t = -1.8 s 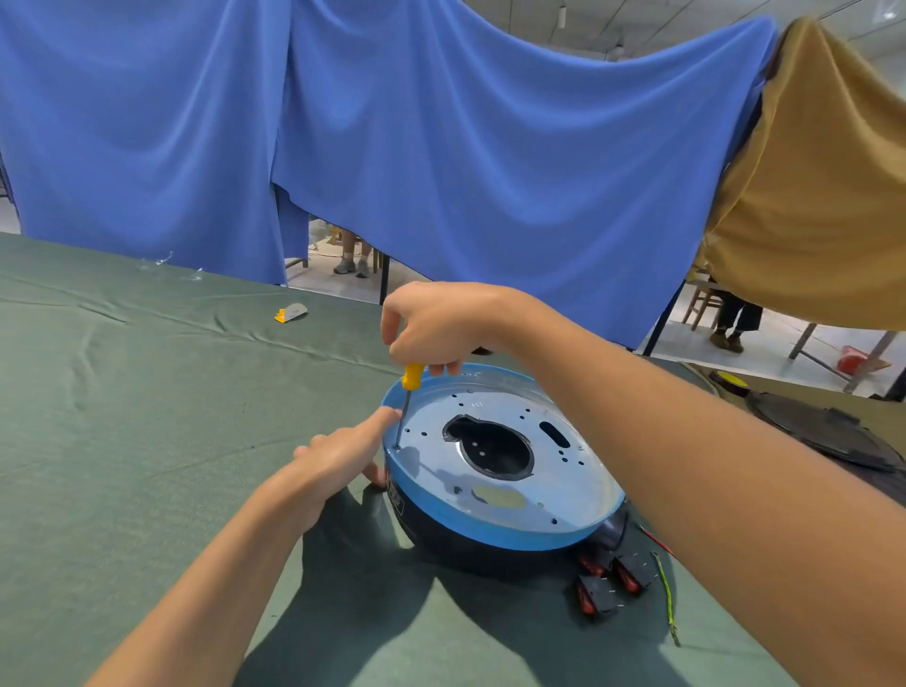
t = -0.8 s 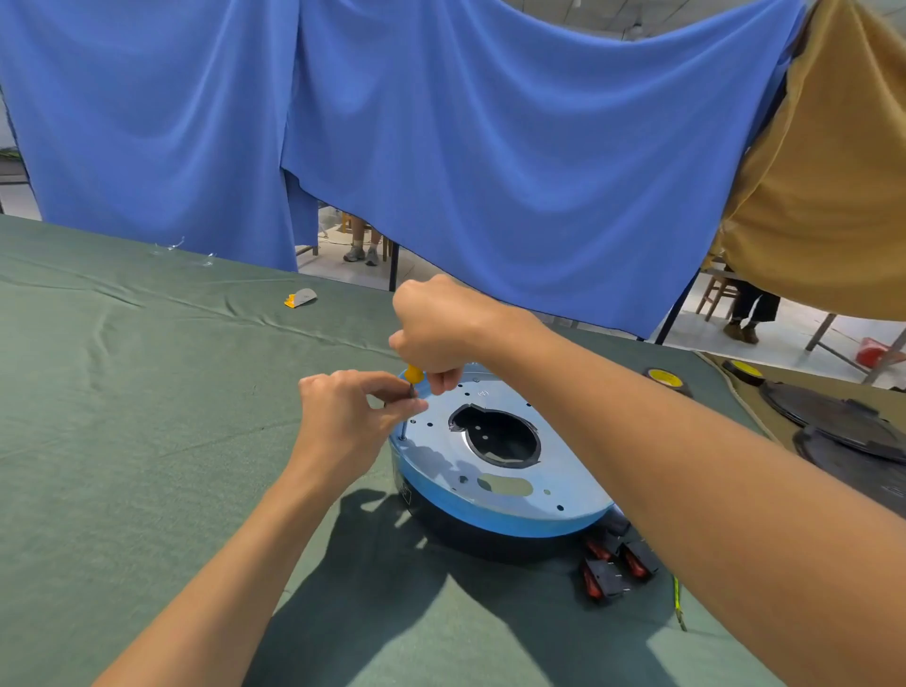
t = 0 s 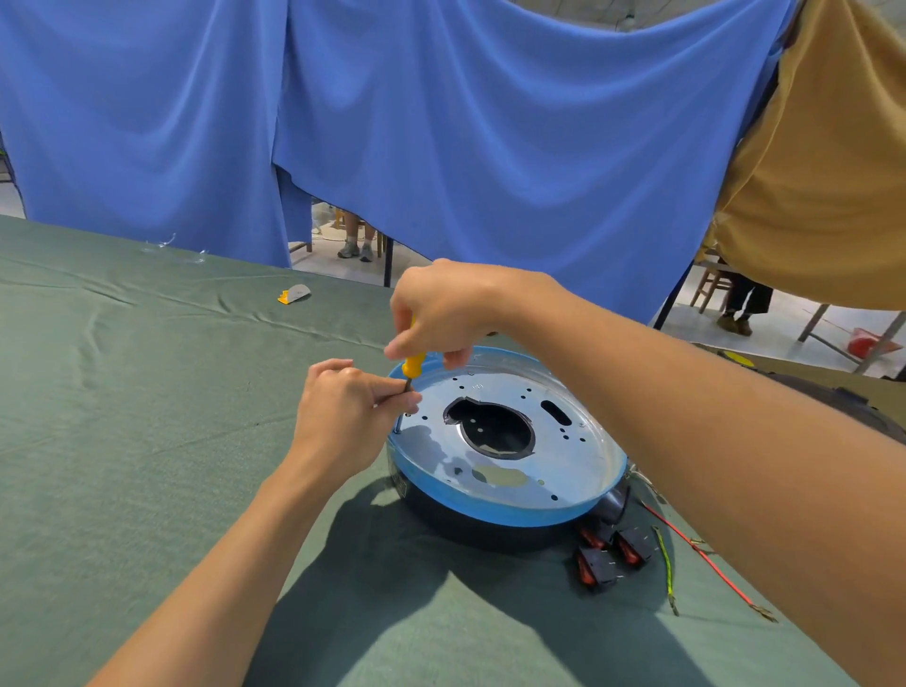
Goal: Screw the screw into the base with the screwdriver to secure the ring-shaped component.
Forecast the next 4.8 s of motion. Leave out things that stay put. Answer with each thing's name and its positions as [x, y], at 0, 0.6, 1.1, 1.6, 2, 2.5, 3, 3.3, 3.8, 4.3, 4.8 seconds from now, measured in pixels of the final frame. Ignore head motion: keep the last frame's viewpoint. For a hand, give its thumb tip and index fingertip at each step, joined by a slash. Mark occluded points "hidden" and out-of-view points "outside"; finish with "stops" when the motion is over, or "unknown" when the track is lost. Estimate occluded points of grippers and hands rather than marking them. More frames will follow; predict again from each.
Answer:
right hand: [388, 334]/[423, 343] [402, 350]/[406, 350] [393, 343]/[415, 348] [391, 327]/[414, 339] [406, 325]/[418, 342] [398, 354]/[419, 363] [407, 361]/[401, 358] [385, 354]/[411, 345] [391, 360]/[430, 360] [393, 362]/[416, 345] [401, 347]/[422, 362]

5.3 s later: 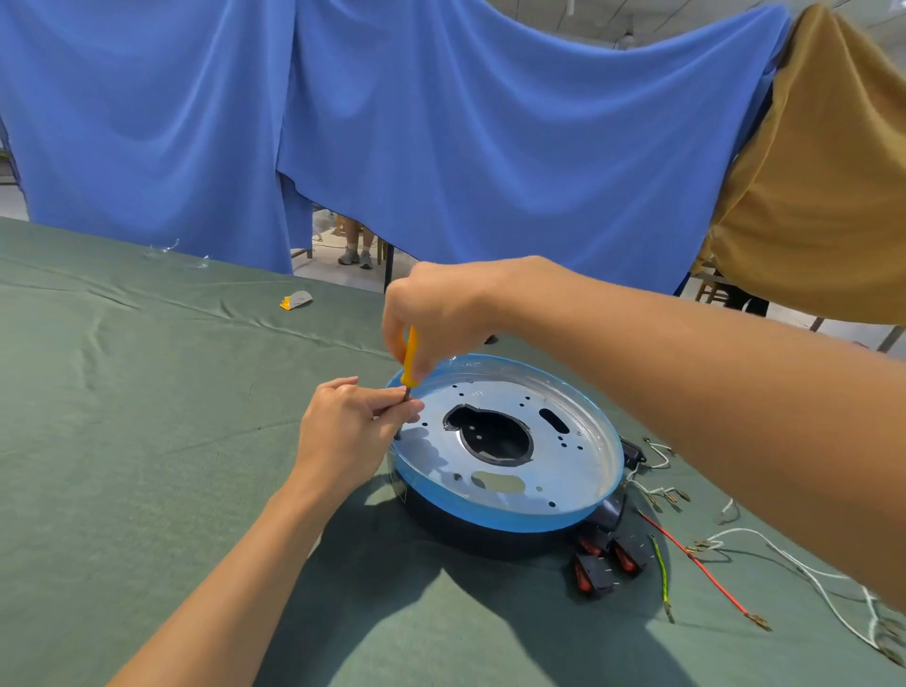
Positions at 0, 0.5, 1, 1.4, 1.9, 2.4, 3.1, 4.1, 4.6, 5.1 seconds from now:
round blue base with black ring: [504, 452] [504, 452] [504, 452] [504, 452] [504, 452] [504, 452] [497, 447] [486, 353] [453, 374] [453, 419]
yellow-handled screwdriver: [409, 373] [408, 393] [409, 382] [410, 383] [397, 378] [406, 376] [554, 401] [660, 385] [669, 422] [652, 438]
left hand: [413, 399]/[412, 400] [411, 401]/[414, 411] [408, 398]/[413, 413] [411, 398]/[415, 412] [406, 395]/[413, 409] [410, 394]/[420, 405] [404, 429]/[397, 445] [439, 252]/[370, 291] [485, 397]/[503, 353] [507, 462]/[518, 443]
right hand: [407, 377]/[409, 365] [406, 363]/[424, 353] [398, 366]/[411, 359] [398, 363]/[418, 367] [391, 353]/[411, 374] [412, 358]/[437, 384] [567, 388]/[576, 423] [660, 382]/[618, 396] [658, 410]/[619, 423] [650, 429]/[616, 461]

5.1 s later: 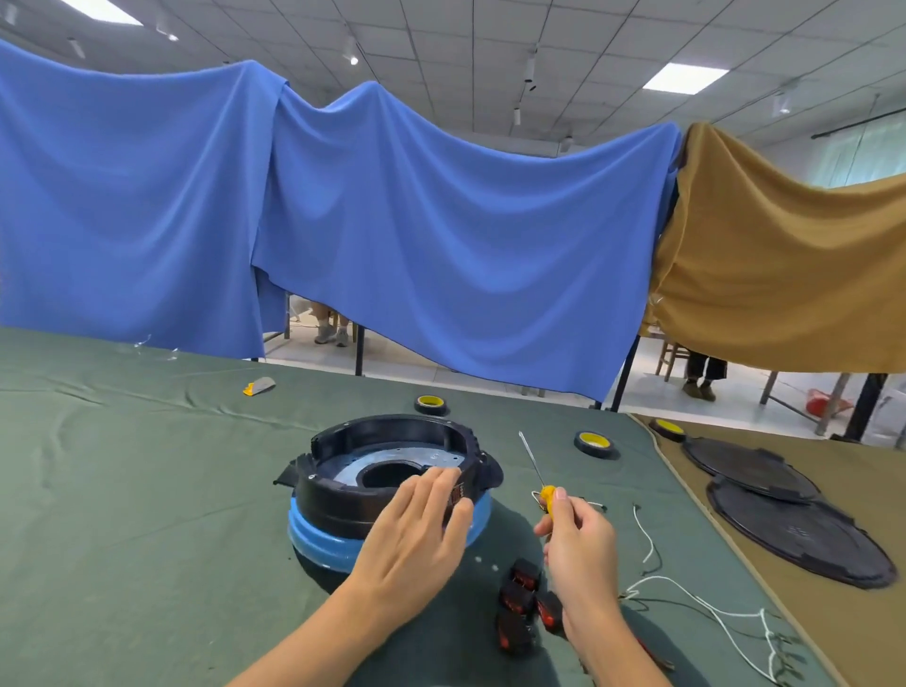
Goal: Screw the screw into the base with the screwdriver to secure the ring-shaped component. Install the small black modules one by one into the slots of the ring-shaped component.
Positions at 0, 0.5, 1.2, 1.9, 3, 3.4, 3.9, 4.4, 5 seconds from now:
round blue base with black ring: [389, 492] [387, 487] [387, 487] [390, 485] [392, 489] [411, 494] [416, 497] stops
yellow-handled screwdriver: [548, 494] [540, 476] [525, 526] [539, 536] stops
black power socket: hidden hidden hidden [553, 505] [454, 461] [478, 448] [440, 473] [447, 472] [540, 469]
left hand: [439, 529]/[445, 510] [438, 540]/[445, 498] [436, 538]/[436, 490] [441, 536]/[433, 488] [334, 472]/[322, 465] [332, 473]/[336, 499] [323, 475]/[339, 504] [323, 475]/[334, 490] [340, 474]/[343, 483]
right hand: [561, 488]/[535, 520] [548, 473]/[538, 488] [530, 512]/[532, 514] [541, 504]/[554, 496] [450, 463]/[452, 453] [476, 453]/[478, 442] [434, 490]/[448, 469] [436, 487]/[443, 462] [537, 456]/[538, 462]

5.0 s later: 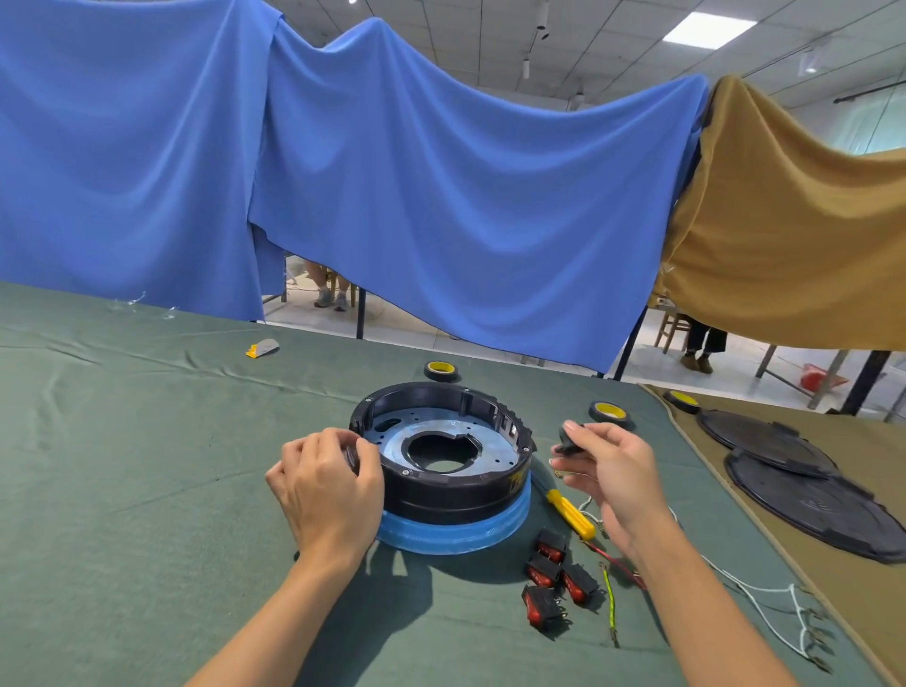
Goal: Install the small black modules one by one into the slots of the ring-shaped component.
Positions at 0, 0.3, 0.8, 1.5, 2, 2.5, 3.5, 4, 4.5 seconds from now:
round blue base with black ring: [442, 465] [440, 463] [440, 466] [439, 465] [439, 466] [436, 475] [402, 510] [392, 513] [390, 512]
black power socket: [572, 441] [588, 500] [601, 500] [587, 492] [576, 485] stops
black rocker switch with red button: [551, 545] [551, 545] [551, 545] [551, 545] [551, 547] [554, 535] [519, 435] [490, 453] [498, 448]
left hand: [357, 441]/[361, 451] [441, 456]/[429, 456] [447, 471]/[428, 484] [445, 471]/[428, 483] [447, 470]/[429, 484] [451, 473]/[420, 505] [371, 431]/[329, 408] [366, 435]/[339, 420] [354, 429]/[343, 407]
right hand: [565, 426]/[566, 433] [574, 475]/[582, 491] [601, 470]/[595, 465] [563, 462]/[558, 456] [541, 533]/[537, 522] [540, 527]/[547, 516] [502, 422]/[517, 408] [475, 442]/[488, 432] [485, 432]/[498, 425]

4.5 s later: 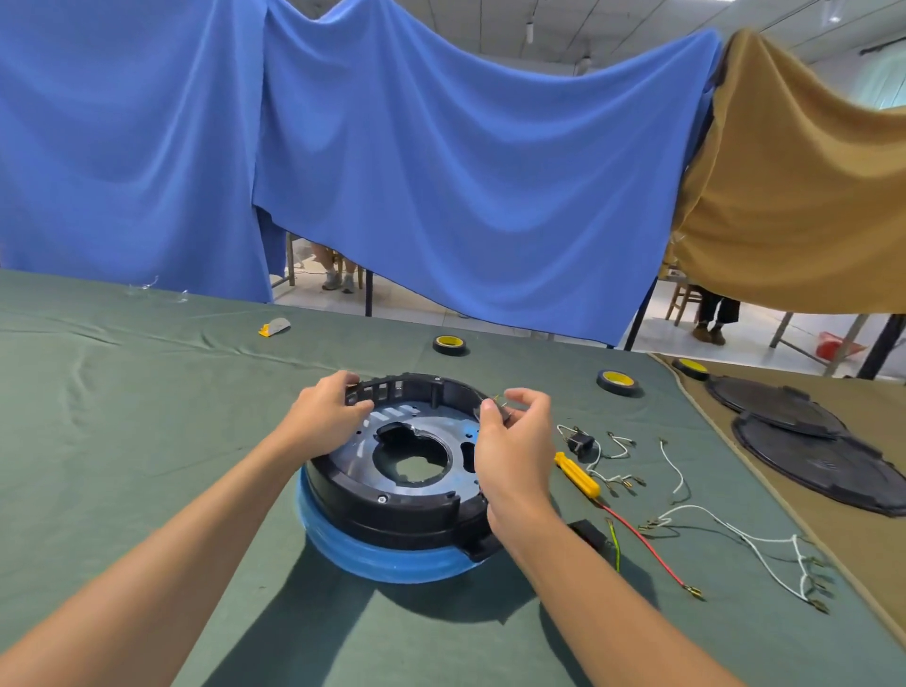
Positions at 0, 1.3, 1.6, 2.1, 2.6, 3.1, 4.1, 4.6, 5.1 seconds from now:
round blue base with black ring: [403, 475] [431, 471] [433, 468] [425, 461] [415, 446] [436, 437] [434, 426] [432, 433] [433, 435]
black rocker switch with red button: [505, 412] [467, 401] [464, 403] [487, 402] [495, 388] [507, 422] [517, 431] [510, 431] [505, 432]
left hand: [366, 398]/[355, 379] [341, 409]/[331, 409] [345, 421]/[338, 419] [321, 410]/[374, 365] [339, 458]/[358, 426] [462, 477]/[434, 439] [487, 444]/[470, 425] [485, 442]/[468, 425] [482, 436]/[468, 425]
right hand: [493, 396]/[505, 389] [463, 414]/[457, 394] [469, 410]/[456, 396] [485, 410]/[476, 395] [504, 395]/[491, 378] [518, 434]/[502, 416] [527, 440]/[522, 418] [512, 439]/[511, 428] [508, 435]/[507, 427]

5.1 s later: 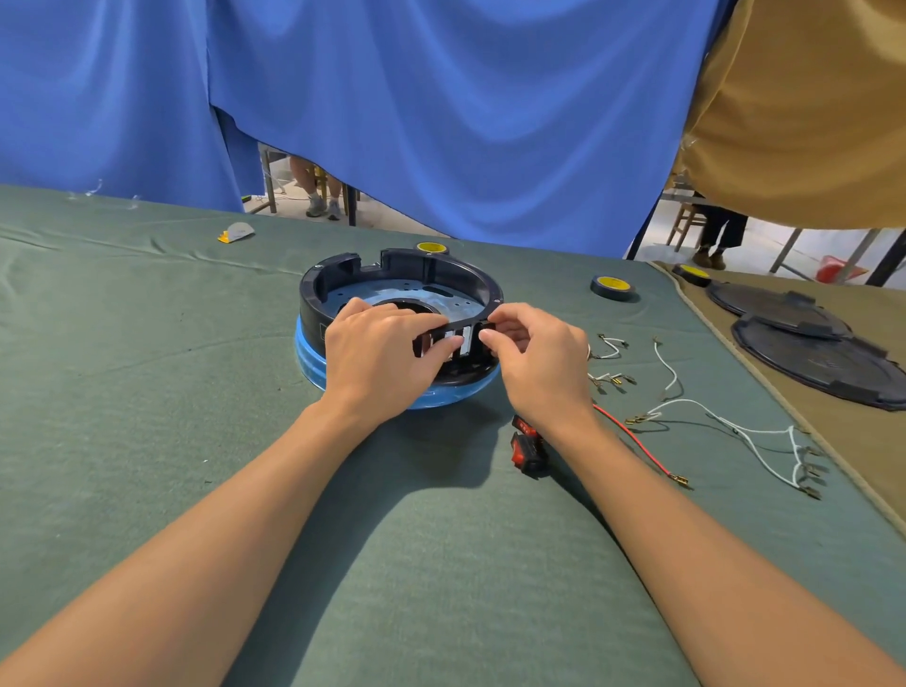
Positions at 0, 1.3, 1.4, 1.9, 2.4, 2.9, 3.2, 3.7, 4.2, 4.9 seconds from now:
black rocker switch with red button: [486, 330] [490, 338] [489, 338] [484, 340] [481, 340] [468, 335] stops
left hand: [456, 328]/[441, 317] [459, 325]/[450, 317] [460, 326]/[450, 316] [461, 325]/[449, 313] [475, 336]/[445, 326] [470, 346]/[432, 319] [470, 346]/[427, 320] [459, 352]/[425, 324] [456, 317]/[429, 321] [446, 324]/[425, 319]
right hand: [486, 327]/[486, 319] [491, 323]/[490, 320] [492, 328]/[492, 323] [491, 331]/[487, 324] [489, 326]/[484, 323] [472, 318]/[476, 291] [465, 320]/[457, 310] [461, 319]/[454, 309] [466, 313]/[460, 300] [544, 436]/[556, 418]

